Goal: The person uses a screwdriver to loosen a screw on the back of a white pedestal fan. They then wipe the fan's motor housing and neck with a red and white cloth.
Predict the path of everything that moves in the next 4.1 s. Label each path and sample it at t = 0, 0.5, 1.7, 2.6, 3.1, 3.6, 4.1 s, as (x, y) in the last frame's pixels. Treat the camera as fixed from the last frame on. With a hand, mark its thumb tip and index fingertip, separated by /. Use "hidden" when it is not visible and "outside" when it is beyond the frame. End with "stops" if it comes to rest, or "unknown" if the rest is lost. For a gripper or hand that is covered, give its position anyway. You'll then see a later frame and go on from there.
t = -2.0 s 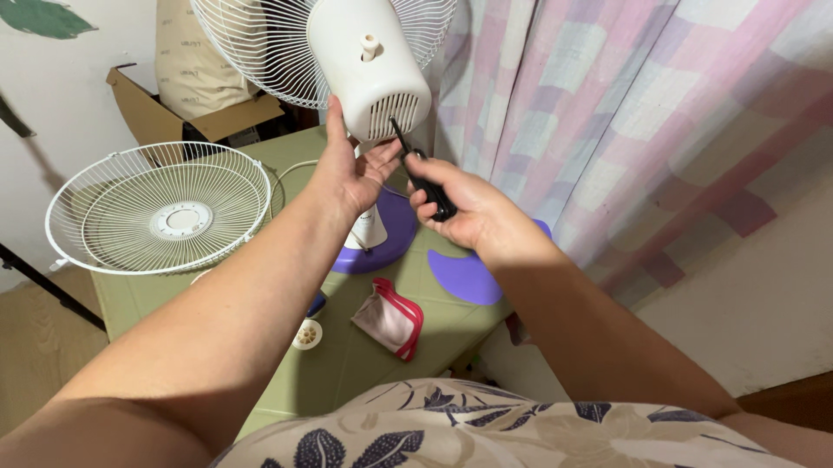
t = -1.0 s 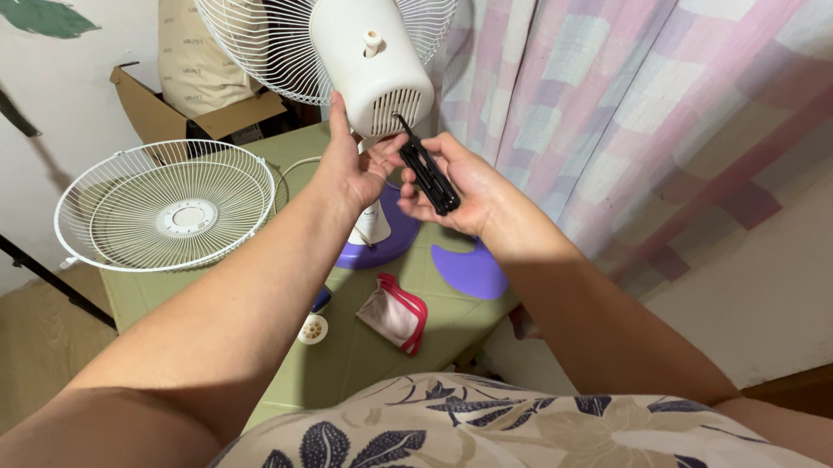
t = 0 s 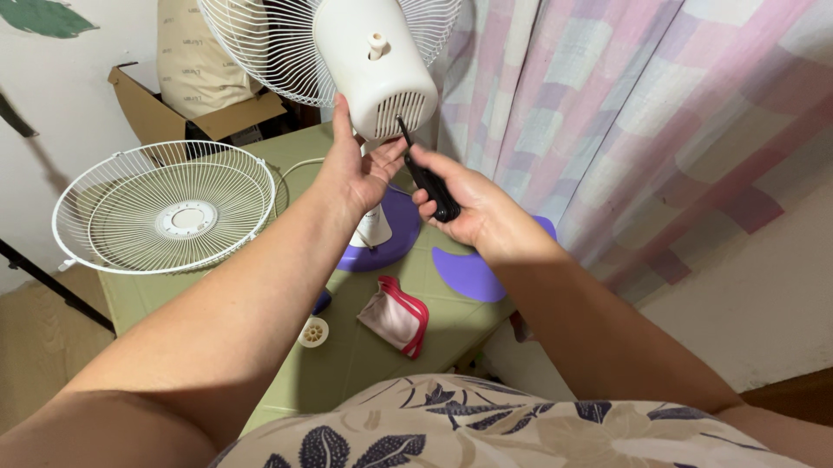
right hand: (417, 145)/(414, 165) (416, 139)/(410, 158) (442, 139)/(410, 160) (444, 137)/(426, 169) (438, 143)/(423, 161) (437, 152)/(416, 160) (434, 152)/(416, 160)

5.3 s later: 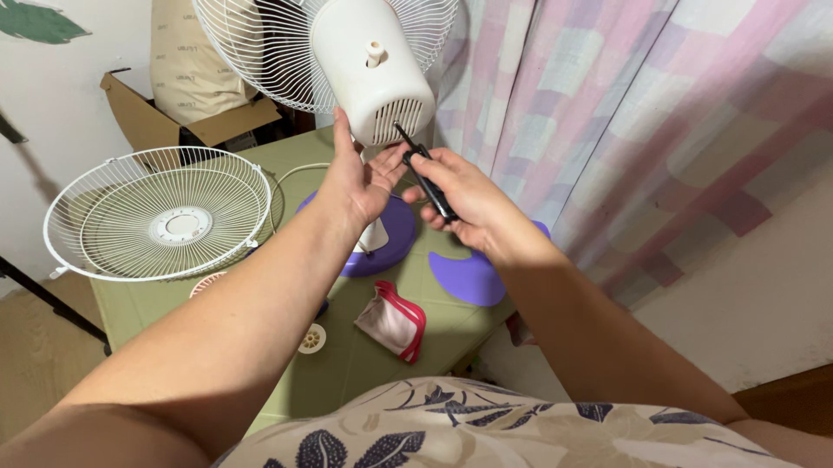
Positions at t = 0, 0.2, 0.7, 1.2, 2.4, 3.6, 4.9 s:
left hand: (335, 111)/(377, 126) (344, 127)/(386, 146) (415, 150)/(420, 162) (408, 129)/(418, 147) (427, 146)/(427, 150) (408, 136)/(414, 149) (425, 139)/(421, 151)
right hand: (422, 159)/(417, 170) (434, 163)/(417, 176) (433, 160)/(420, 179) (433, 159)/(422, 177) (434, 177)/(420, 188) (437, 165)/(417, 178) (444, 162)/(429, 180)

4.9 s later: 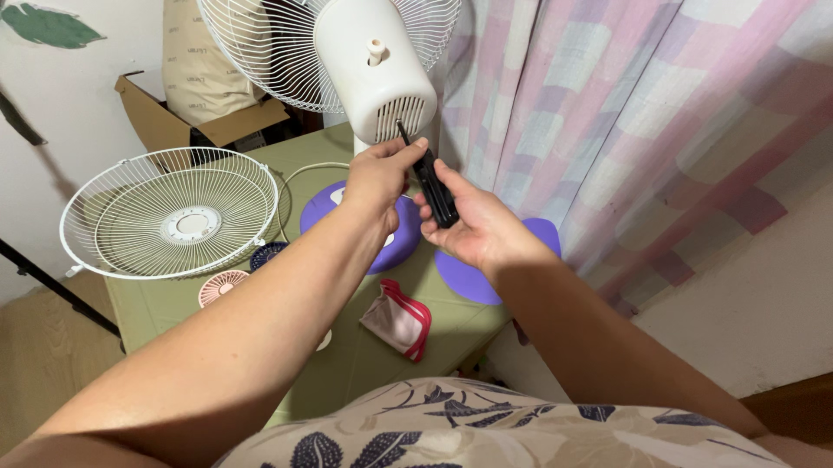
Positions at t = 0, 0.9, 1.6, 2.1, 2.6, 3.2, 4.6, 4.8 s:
left hand: (424, 138)/(420, 151) (423, 141)/(424, 148) (420, 139)/(428, 147) (419, 144)/(420, 143) (406, 135)/(411, 135) (409, 136)/(415, 142) (401, 131)/(411, 139) (421, 140)/(419, 138)
right hand: (443, 162)/(428, 180) (459, 160)/(424, 183) (437, 168)/(418, 186) (438, 167)/(419, 177) (432, 172)/(408, 189) (427, 169)/(408, 184) (434, 167)/(415, 176) (418, 167)/(423, 168)

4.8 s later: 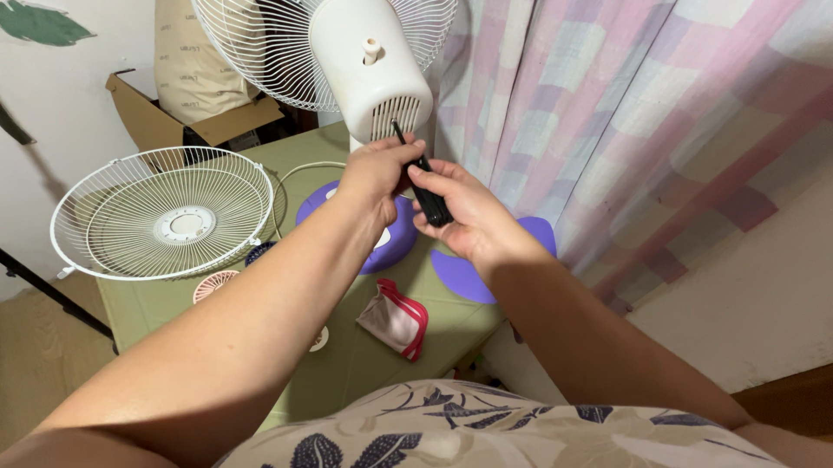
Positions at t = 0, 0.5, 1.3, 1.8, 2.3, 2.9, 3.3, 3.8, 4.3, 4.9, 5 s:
black folding screwdriver: (424, 186) (426, 182) (433, 182) (417, 184) (425, 183) (425, 183) (426, 182) (434, 192) (446, 188) stops
left hand: (419, 140)/(417, 138) (410, 132)/(416, 142) (416, 140)/(417, 141) (410, 131)/(413, 134) (414, 137)/(415, 137) (409, 132)/(416, 131) (407, 127)/(410, 131) (394, 122)/(407, 125) (382, 126)/(393, 125) (386, 123)/(393, 128) (389, 125)/(393, 131)
right hand: (417, 167)/(421, 168) (424, 156)/(416, 177) (447, 172)/(425, 190) (443, 166)/(416, 193) (451, 164)/(423, 195) (451, 157)/(418, 189) (426, 155)/(423, 166) (440, 169)/(429, 186) (452, 164)/(444, 181) stops

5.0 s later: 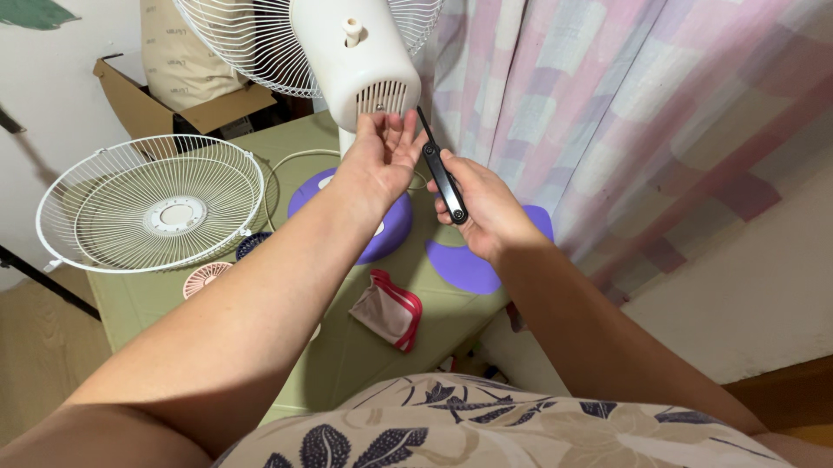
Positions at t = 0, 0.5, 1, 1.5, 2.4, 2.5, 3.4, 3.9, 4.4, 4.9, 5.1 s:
black folding screwdriver: (442, 177) (422, 181) (418, 181) (409, 177) (389, 174) (389, 176) (383, 164) (391, 172) (403, 165) stops
left hand: (382, 113)/(387, 119) (385, 128)/(394, 140) (398, 135)/(398, 134) (397, 122)/(400, 134) (387, 117)/(387, 135) (397, 124)/(396, 127) (374, 121)/(371, 127) (396, 135)/(391, 135) (398, 123)/(397, 136) (389, 131)/(397, 133) (406, 127)/(406, 145)
right hand: (448, 152)/(437, 170) (427, 163)/(413, 178) (421, 161)/(405, 177) (424, 165)/(394, 184) (394, 157)/(378, 168) (396, 159)/(383, 170) (404, 154)/(381, 174) (391, 153)/(378, 163) (413, 148)/(393, 164) (411, 152)/(393, 172) (408, 144)/(396, 167)

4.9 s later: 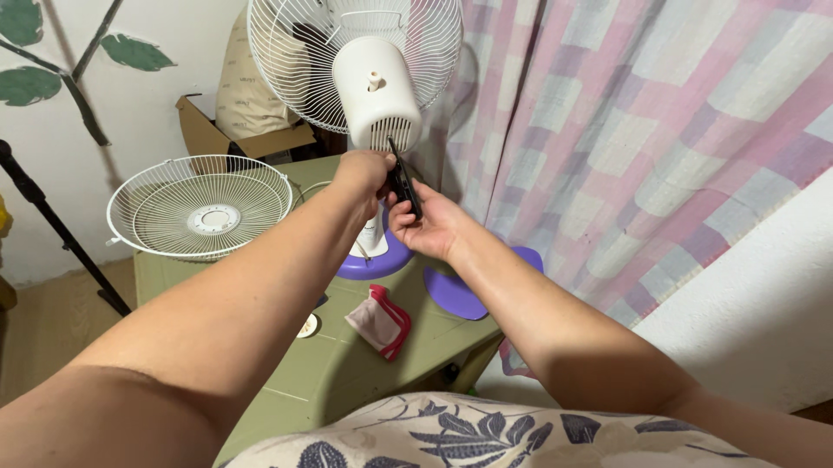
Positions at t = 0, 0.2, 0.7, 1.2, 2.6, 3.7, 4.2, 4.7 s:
left hand: (391, 155)/(398, 158) (406, 154)/(405, 170) (409, 149)/(403, 168) (400, 148)/(402, 162) (382, 137)/(390, 140) stops
right hand: (409, 176)/(390, 191) (406, 168)/(394, 187) (414, 171)/(400, 183) (407, 178)/(399, 193) (406, 177)/(412, 178) (405, 170)/(406, 176) (413, 175)/(395, 180) (399, 175)/(395, 176)

